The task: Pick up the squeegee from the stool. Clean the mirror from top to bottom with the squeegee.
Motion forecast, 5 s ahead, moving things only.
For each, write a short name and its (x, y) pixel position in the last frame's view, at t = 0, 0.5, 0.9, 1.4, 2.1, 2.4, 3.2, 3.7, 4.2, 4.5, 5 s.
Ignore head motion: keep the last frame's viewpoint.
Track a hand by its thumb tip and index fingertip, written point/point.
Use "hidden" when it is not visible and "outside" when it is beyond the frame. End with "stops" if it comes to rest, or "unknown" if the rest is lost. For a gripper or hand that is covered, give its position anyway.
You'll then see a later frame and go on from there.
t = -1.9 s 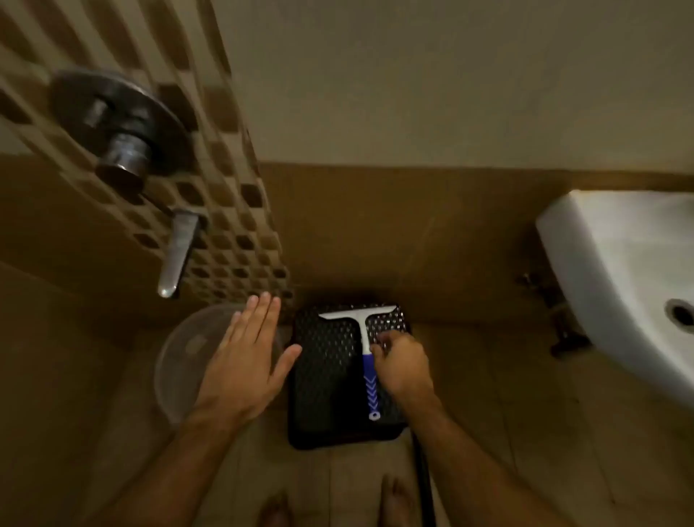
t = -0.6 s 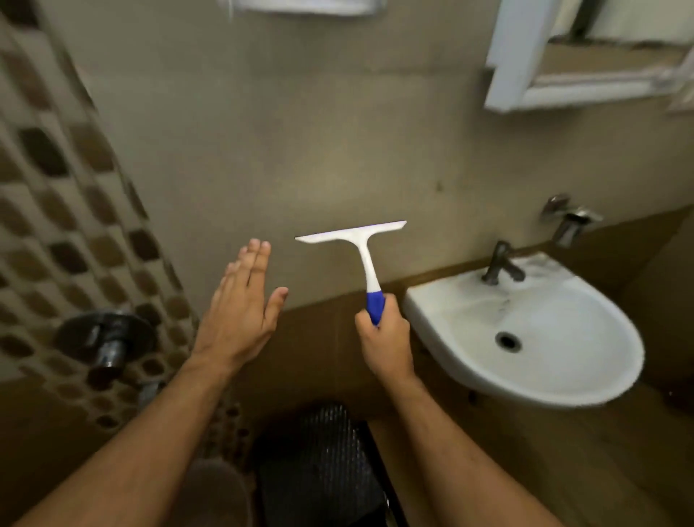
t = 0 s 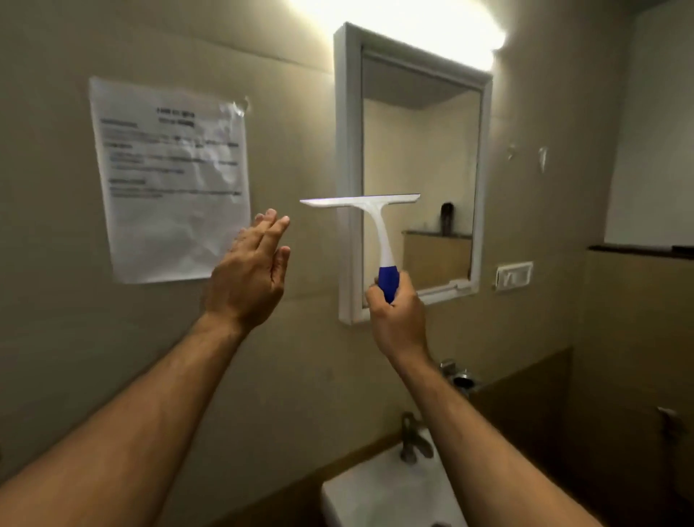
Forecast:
white squeegee with blue handle: (385, 248) (439, 145) (431, 127) (431, 116) (434, 151) (436, 110) (432, 165) (431, 178) (430, 175) (436, 179) (431, 199)
left hand: (286, 245)/(286, 216) (342, 138)/(340, 111) (355, 120)/(341, 91) (353, 125)/(339, 97) (351, 120)/(341, 107) (354, 119)/(342, 106) (350, 124)/(340, 103) (349, 148)/(339, 125) (350, 150)/(339, 129) (349, 151)/(339, 130) (346, 155)/(339, 136)
right hand: (373, 288)/(377, 293) (443, 152)/(424, 165) (434, 136)/(419, 148) (436, 128)/(420, 141) (436, 159)/(422, 172) (438, 120)/(423, 135) (430, 176)/(421, 189) (430, 189)/(419, 203) (430, 186)/(420, 200) (437, 187)/(424, 202) (432, 208)/(419, 223)

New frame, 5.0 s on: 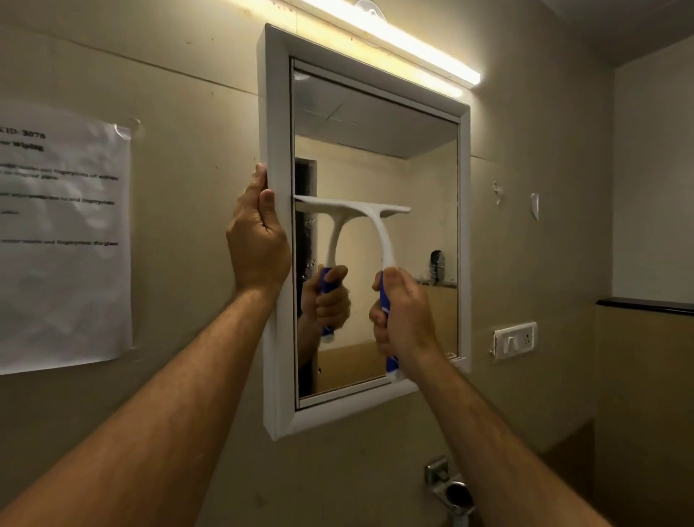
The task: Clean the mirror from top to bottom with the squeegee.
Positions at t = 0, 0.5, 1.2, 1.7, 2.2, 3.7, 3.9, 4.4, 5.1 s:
white squeegee with blue handle: (387, 252) (390, 278) (396, 254) (389, 300) (391, 313) (392, 286) (390, 330) (391, 318) (390, 362)
left hand: (265, 191)/(258, 166) (266, 196)/(256, 171) (267, 211)/(256, 188) (268, 212)/(257, 188) (268, 212)/(257, 189) (265, 222)/(256, 200) (266, 226)/(257, 204) stops
right hand: (390, 266)/(372, 287) (391, 291)/(377, 314) (399, 266)/(381, 293) (394, 313)/(378, 343) (393, 327)/(379, 356) (394, 300)/(377, 328) (390, 346)/(375, 373) (394, 332)/(377, 361) (393, 382)/(381, 410)

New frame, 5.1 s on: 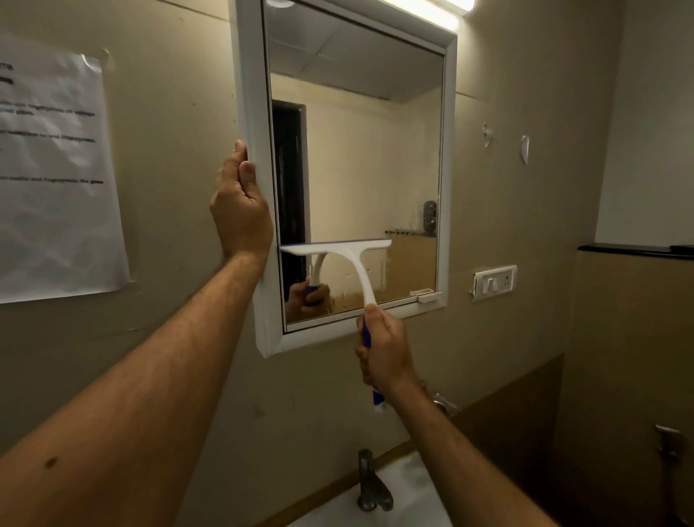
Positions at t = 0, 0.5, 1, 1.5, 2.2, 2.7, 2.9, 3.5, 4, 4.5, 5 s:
white squeegee with blue handle: (367, 289) (375, 282) (376, 292) (382, 323) (371, 303) (370, 342) (369, 306) (372, 342) (370, 356) (368, 297) (372, 197)
left hand: (243, 161)/(235, 143) (242, 165)/(236, 147) (241, 166)/(237, 148) (242, 166)/(238, 149) (244, 164)/(239, 149) (245, 176)/(237, 156) (246, 177)/(237, 155) (248, 180)/(238, 158) (246, 182)/(238, 158) (244, 168)/(240, 149) (235, 86)/(230, 66)
right hand: (369, 305)/(358, 329) (378, 295)/(365, 321) (380, 306)/(367, 331) (387, 338)/(376, 363) (374, 318)/(361, 344) (373, 359)/(365, 386) (373, 321)/(360, 347) (375, 359)/(365, 384) (373, 371)/(363, 400) (373, 312)/(360, 340) (377, 212)/(358, 235)

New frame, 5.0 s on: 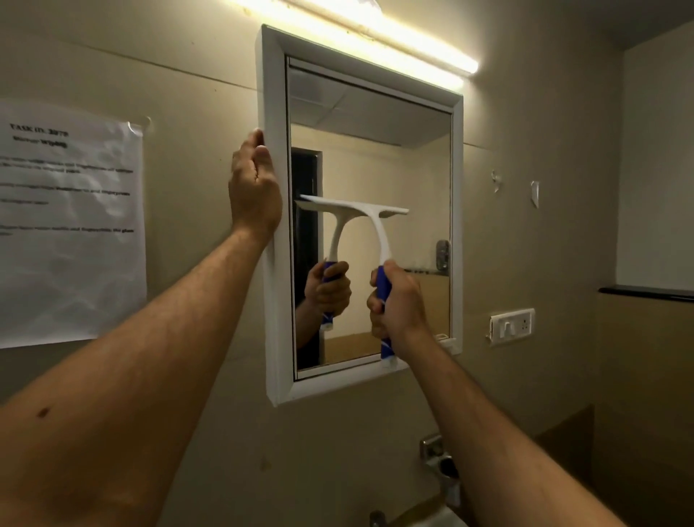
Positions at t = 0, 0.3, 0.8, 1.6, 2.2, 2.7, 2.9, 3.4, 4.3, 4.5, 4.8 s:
white squeegee with blue handle: (384, 247) (384, 272) (385, 233) (387, 210) (389, 213) (397, 188) (401, 209) (400, 181) (406, 164) (406, 140) (411, 187)
left hand: (258, 147)/(255, 130) (265, 149)/(261, 138) (272, 115)/(258, 102) (270, 119)/(255, 102) (271, 118)/(253, 98) (272, 119)/(256, 106) stops
right hand: (389, 261)/(370, 284) (389, 287)/(373, 308) (391, 244)/(376, 266) (395, 220)/(384, 225) (401, 222)/(382, 224) (410, 201)/(389, 203) (415, 218)/(392, 222) (412, 196)/(390, 197) (416, 176)/(393, 201) (415, 153)/(391, 179) (421, 198)/(400, 223)

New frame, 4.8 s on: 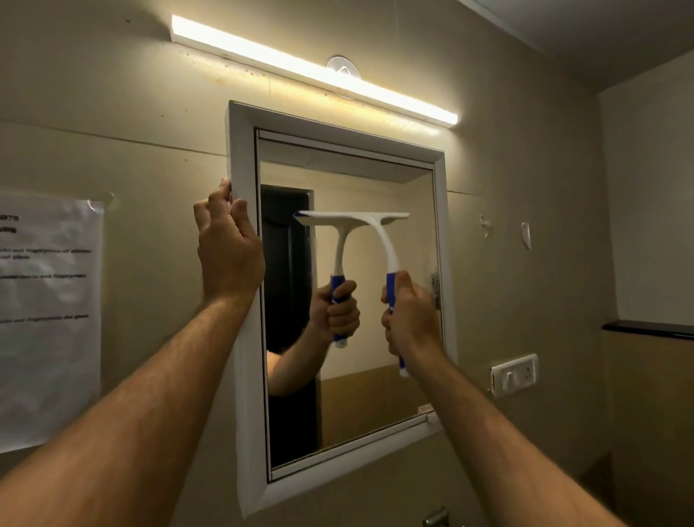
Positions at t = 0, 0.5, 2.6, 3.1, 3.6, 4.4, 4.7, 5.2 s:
white squeegee with blue handle: (391, 258) (406, 269) (425, 231) (425, 264) (431, 298) (419, 293) (425, 349) (433, 356)
right hand: (402, 268)/(381, 295) (418, 280)/(395, 306) (437, 240)/(414, 267) (437, 274)/(417, 302) (445, 309)/(426, 335) (432, 306)/(411, 330) (437, 362)/(420, 389) (443, 370)/(424, 394)

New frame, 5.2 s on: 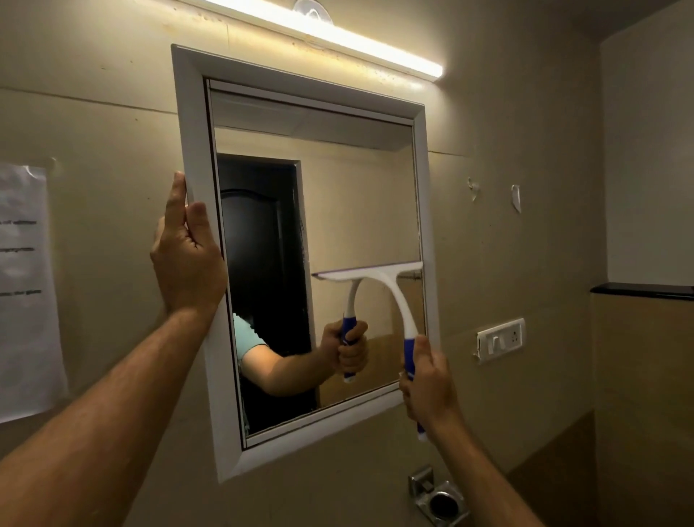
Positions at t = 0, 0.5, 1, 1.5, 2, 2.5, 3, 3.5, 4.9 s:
white squeegee with blue handle: (409, 321) (410, 304) (408, 284) (410, 309) (415, 351) (422, 387) (416, 378) (412, 385) (419, 392)
left hand: (194, 204)/(174, 175) (191, 209)/(172, 179) (193, 218)/(174, 187) (192, 218)/(172, 188) (192, 226)/(175, 196) (191, 234)/(176, 203) (190, 237)/(175, 206) (190, 239)/(174, 210) (193, 268)/(178, 237)
right hand: (418, 334)/(399, 359) (423, 317)/(403, 344) (423, 296)/(401, 321) (425, 323)/(404, 351) (429, 365)/(408, 392) (434, 404)/(416, 429) (430, 393)/(410, 419) (424, 403)/(406, 425) (433, 408)/(413, 430)

